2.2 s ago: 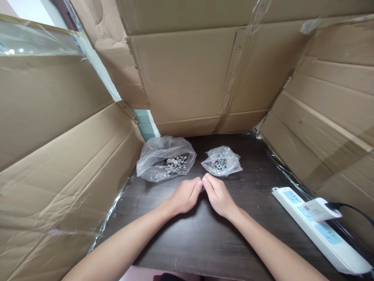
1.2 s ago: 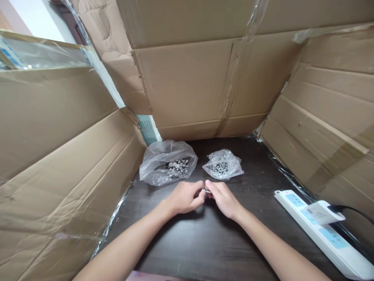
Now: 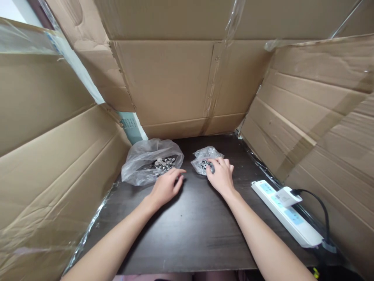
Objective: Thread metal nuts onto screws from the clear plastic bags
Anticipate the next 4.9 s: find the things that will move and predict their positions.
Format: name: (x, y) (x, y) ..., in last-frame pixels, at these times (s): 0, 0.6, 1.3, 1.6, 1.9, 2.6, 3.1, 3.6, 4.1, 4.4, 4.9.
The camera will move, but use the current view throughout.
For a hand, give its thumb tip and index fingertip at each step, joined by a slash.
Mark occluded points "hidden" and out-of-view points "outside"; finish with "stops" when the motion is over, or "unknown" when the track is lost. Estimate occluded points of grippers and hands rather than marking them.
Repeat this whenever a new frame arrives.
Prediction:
left hand: (181, 176)/(185, 173) (188, 185)/(192, 184) (189, 181)/(192, 188) (188, 181)/(191, 188) (189, 181)/(192, 189) (189, 181)/(192, 189) (189, 181)/(192, 189) (191, 177)/(190, 171) (190, 176)/(189, 175) (191, 181)/(189, 176) (189, 179)/(187, 172)
right hand: (209, 166)/(207, 162) (205, 167)/(202, 162) (205, 168)/(203, 162) (205, 167)/(203, 160) (208, 166)/(204, 162) (211, 167)/(210, 163) (211, 168)/(207, 167) (193, 175)/(186, 167) (209, 164)/(207, 166) (208, 165)/(206, 166) (205, 166)/(202, 168)

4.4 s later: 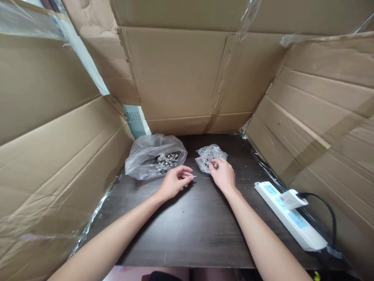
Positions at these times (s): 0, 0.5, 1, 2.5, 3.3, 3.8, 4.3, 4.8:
left hand: (195, 177)/(192, 172) (193, 175)/(190, 169) (190, 171)/(183, 167) (192, 175)/(190, 173) (191, 173)/(188, 171) stops
right hand: (211, 163)/(209, 163) (208, 164)/(205, 165) (195, 171)/(191, 172) (211, 166)/(208, 161) (196, 173)/(192, 169) (195, 173)/(194, 170) (194, 173)/(193, 169) (192, 175)/(193, 173)

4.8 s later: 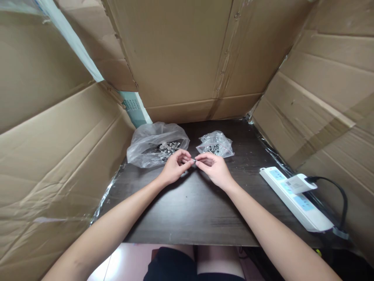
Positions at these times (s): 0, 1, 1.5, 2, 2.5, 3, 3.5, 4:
right hand: (194, 163)/(195, 161) (196, 159)/(199, 167) (201, 158)/(198, 162) (199, 165)/(198, 167) (195, 163)/(194, 164) (200, 164)/(195, 162) (199, 169)/(200, 175) (199, 165)/(195, 164)

